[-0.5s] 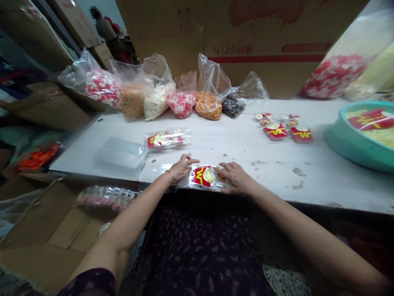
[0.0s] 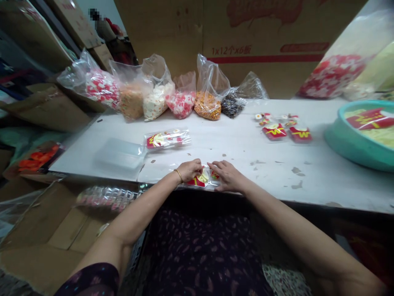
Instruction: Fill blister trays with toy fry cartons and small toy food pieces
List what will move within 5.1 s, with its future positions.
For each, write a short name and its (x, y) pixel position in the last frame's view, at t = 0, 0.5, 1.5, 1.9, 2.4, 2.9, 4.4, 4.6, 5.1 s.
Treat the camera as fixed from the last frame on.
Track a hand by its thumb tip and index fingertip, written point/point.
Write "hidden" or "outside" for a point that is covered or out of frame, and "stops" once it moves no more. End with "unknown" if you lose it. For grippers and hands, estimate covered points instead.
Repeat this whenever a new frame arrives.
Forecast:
filled toy food blister tray: (206, 178) (204, 176) (174, 147) (170, 134) (166, 136) stops
filled toy food blister tray: (271, 127) (271, 127) (271, 127) (266, 129) (249, 147) hidden (221, 173) (218, 176) (217, 176)
clear plastic sleeve: (182, 178) (190, 176) (177, 146) (172, 134) (166, 136) stops
clear plastic sleeve: hidden hidden hidden hidden hidden (119, 159) (170, 173) (169, 176) (174, 177)
left hand: (198, 173)/(201, 176) (205, 173)/(207, 176) (184, 159)/(186, 136) (172, 148)/(174, 128) (131, 157)/(125, 150) (135, 166)/(135, 168) (196, 163)/(195, 166) (194, 161)/(195, 164) (197, 173)/(202, 171)
right hand: (217, 189)/(208, 164) (215, 179)/(215, 158) (274, 144)/(272, 138) (259, 147)/(254, 142) (242, 157)/(237, 140) unknown

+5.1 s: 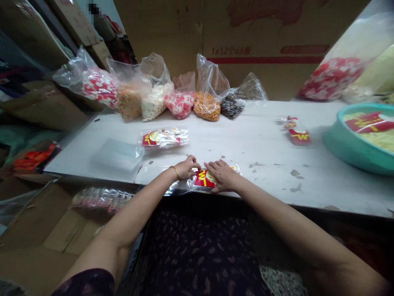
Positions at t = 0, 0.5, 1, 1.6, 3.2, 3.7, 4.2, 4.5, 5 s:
filled toy food blister tray: (215, 178) (214, 177) (214, 177) (209, 178) (163, 133) (164, 129) stops
filled toy food blister tray: (296, 132) (296, 132) (296, 132) (296, 132) (296, 132) (296, 132) (294, 137) (265, 161) (239, 174)
clear plastic sleeve: (172, 178) (181, 179) (194, 179) (204, 180) (163, 134) (164, 130) stops
clear plastic sleeve: hidden hidden hidden hidden hidden hidden hidden (163, 160) (178, 165)
left hand: (196, 174)/(200, 172) (198, 174)/(200, 174) (198, 174)/(200, 175) (204, 173)/(205, 176) (155, 129)/(159, 129) (146, 126)/(154, 130) (133, 163)/(133, 164) (183, 167)/(184, 170) (195, 167)/(194, 166)
right hand: (211, 192)/(203, 164) (207, 183)/(203, 173) (209, 181)/(204, 172) (228, 173)/(228, 177) (159, 127)/(159, 120) (173, 121)/(173, 111) (288, 147)/(290, 139) (239, 163)/(236, 158) (237, 184)/(238, 159)

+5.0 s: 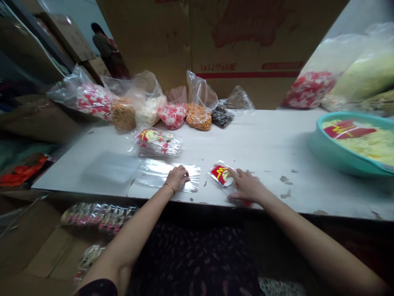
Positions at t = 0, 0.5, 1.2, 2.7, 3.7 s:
filled toy food blister tray: (233, 182) (240, 180) (226, 189) (221, 190) (207, 187)
clear plastic sleeve: (171, 176) (181, 182) (179, 182) (182, 191) (207, 188)
left hand: (188, 178)/(187, 176) (202, 177)/(201, 180) (201, 172)/(203, 175) (206, 186)/(208, 187) (202, 167)/(203, 162)
right hand: (230, 193)/(229, 167) (242, 192)/(238, 167) (235, 205)/(224, 180) (218, 197)/(208, 185) (234, 189)/(231, 174)

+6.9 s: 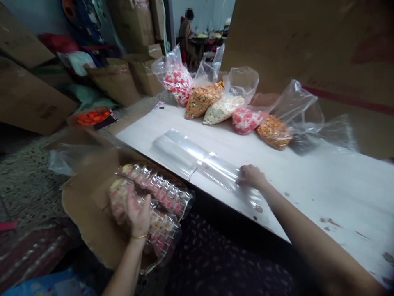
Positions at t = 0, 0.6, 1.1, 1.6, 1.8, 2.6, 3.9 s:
stack of clear plastic sleeves: (180, 151) (180, 151) (180, 151) (180, 151) (176, 150) (176, 154) (152, 210)
loose clear plastic sleeves: (223, 173) (206, 140) (193, 140) (203, 144) (203, 144) (171, 136) hidden
left hand: (147, 193)/(131, 185) (168, 168)/(164, 165) (158, 153)/(155, 152) (166, 148)/(154, 139) (192, 157)/(191, 149) (174, 162)/(172, 154) (149, 208)/(139, 203)
right hand: (236, 181)/(240, 170) (202, 150)/(204, 149) (212, 159)/(213, 151) (229, 162)/(225, 160) (234, 168)/(231, 166) (193, 149)/(195, 143) (177, 216)/(167, 204)

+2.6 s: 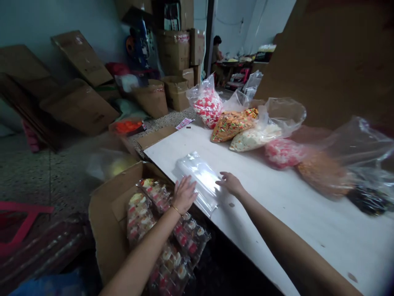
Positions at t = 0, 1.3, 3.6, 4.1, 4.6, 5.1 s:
stack of clear plastic sleeves: (199, 181) (164, 247) hidden (241, 276) stops
left hand: (197, 192)/(196, 182) (164, 240)/(154, 229) outside outside unknown
right hand: (218, 179)/(221, 172) (194, 264)/(184, 245) unknown

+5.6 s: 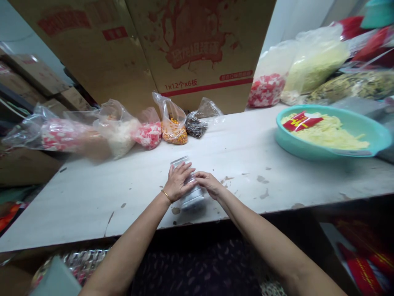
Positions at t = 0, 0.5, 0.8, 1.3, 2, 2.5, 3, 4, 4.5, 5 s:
stack of empty clear blister trays: (188, 184) (189, 188) (190, 187) (189, 188) (176, 187) (173, 186) (173, 186) (180, 186) (179, 185) (160, 186)
empty clear blister tray: hidden (221, 176) (236, 160) stops
empty clear blister tray: hidden hidden hidden hidden (203, 175) (204, 164) (221, 146) (216, 148) stops
empty clear blister tray: hidden hidden hidden hidden hidden hidden hidden hidden (191, 182) (197, 166)
left hand: (195, 182)/(195, 170) (198, 185)/(199, 175) (198, 184)/(199, 172) (196, 183)/(197, 170) (185, 179)/(185, 170) (180, 177)/(180, 168) (181, 177)/(181, 168) (187, 176)/(187, 167) (185, 173)/(186, 167) (165, 171)/(166, 167)
right hand: (194, 179)/(193, 177) (227, 169)/(232, 171) (254, 160)/(255, 161) (197, 181)/(197, 181) (206, 169)/(208, 172) (202, 172)/(205, 161) (229, 158)/(227, 158) (188, 178)/(187, 177) (190, 171)/(192, 173) (202, 154)/(201, 156)

